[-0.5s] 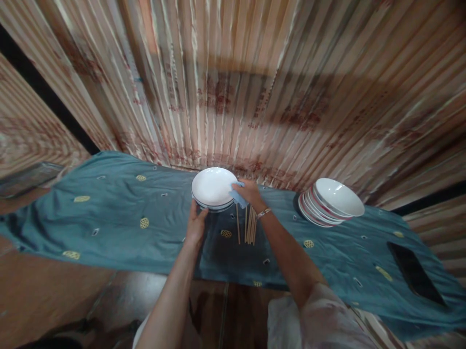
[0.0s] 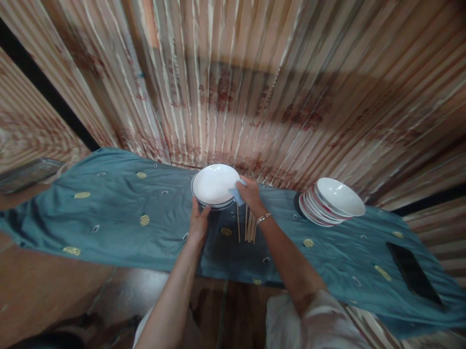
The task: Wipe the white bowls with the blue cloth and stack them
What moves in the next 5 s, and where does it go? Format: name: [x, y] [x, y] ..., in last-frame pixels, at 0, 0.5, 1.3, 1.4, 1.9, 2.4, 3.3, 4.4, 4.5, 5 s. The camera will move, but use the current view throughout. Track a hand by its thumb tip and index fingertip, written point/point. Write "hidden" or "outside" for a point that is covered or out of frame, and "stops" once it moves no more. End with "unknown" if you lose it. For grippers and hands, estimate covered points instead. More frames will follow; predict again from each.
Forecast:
blue cloth: [239, 194] [249, 203] [302, 222] [278, 233] [269, 245] [261, 242] [280, 222] [266, 247] [265, 242] [274, 230]
shallow white bowl with dark rim: [217, 184] [227, 187] [276, 239] [277, 241] [278, 241] [285, 242] [284, 247] stops
right hand: [238, 183]/[234, 182] [251, 189]/[247, 186] [304, 232]/[309, 213] [279, 243]/[277, 222] [276, 257]/[265, 248] [265, 250]/[254, 239] [278, 238]/[270, 223] [267, 257]/[265, 251] [267, 251]/[265, 247] [274, 236]/[271, 230]

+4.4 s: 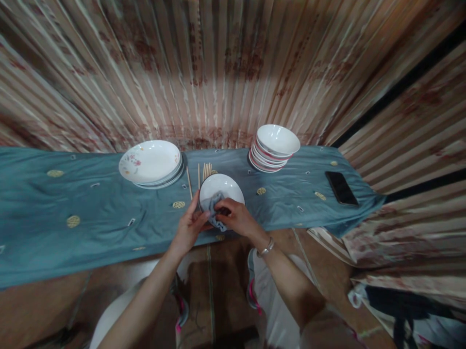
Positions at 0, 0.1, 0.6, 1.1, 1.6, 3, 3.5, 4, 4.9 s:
blue cloth: [214, 208] [213, 205] [223, 191] [234, 215] [212, 218] [236, 194] [236, 222] [211, 229] [208, 200]
left hand: [213, 212]/[198, 191] [214, 212]/[198, 190] [214, 215]/[199, 193] [213, 213]/[198, 192] [212, 212]/[198, 191] [213, 214]/[197, 194] [212, 214]/[197, 193] [197, 206]/[200, 194] [220, 225]/[202, 192]
right hand: [216, 217]/[213, 213] [216, 212]/[213, 209] [225, 196]/[221, 192] [233, 219]/[231, 218] [214, 221]/[205, 213] [241, 199]/[241, 190] [242, 222]/[236, 223] [211, 229]/[207, 222] [211, 201]/[201, 186]

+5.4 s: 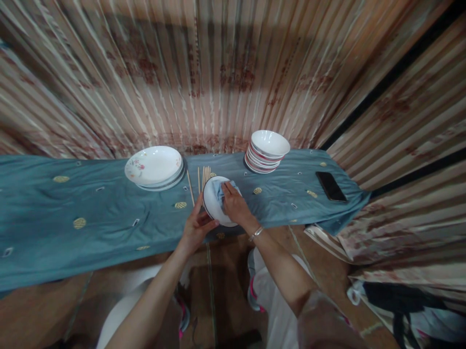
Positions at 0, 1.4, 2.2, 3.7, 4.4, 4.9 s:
blue cloth: [224, 192] [230, 199] [222, 212] [227, 213] [228, 218] [231, 214]
left hand: [222, 221]/[202, 193] [223, 221]/[205, 193] [223, 220]/[207, 191] [221, 219]/[201, 192] [216, 213]/[199, 195] [221, 215]/[222, 211]
right hand: [226, 199]/[221, 185] [234, 206]/[228, 193] [228, 219]/[209, 208] [236, 217]/[228, 216] [237, 222]/[229, 224] [241, 214]/[232, 216]

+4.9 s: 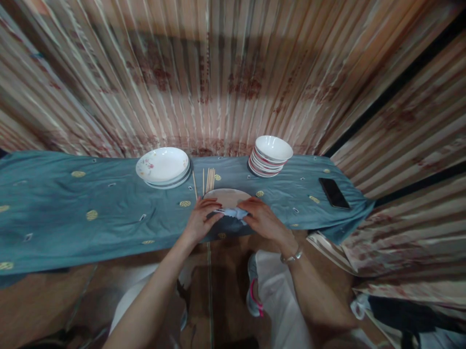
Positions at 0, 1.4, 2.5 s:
blue cloth: [233, 213] [229, 173] [228, 170]
shallow white bowl with dark rim: [228, 201] [213, 190] [215, 188]
left hand: [224, 214]/[225, 211] [199, 192]/[200, 194] [202, 192]/[202, 194]
right hand: [243, 214]/[234, 216] [222, 188]/[229, 170] [222, 185]/[226, 167]

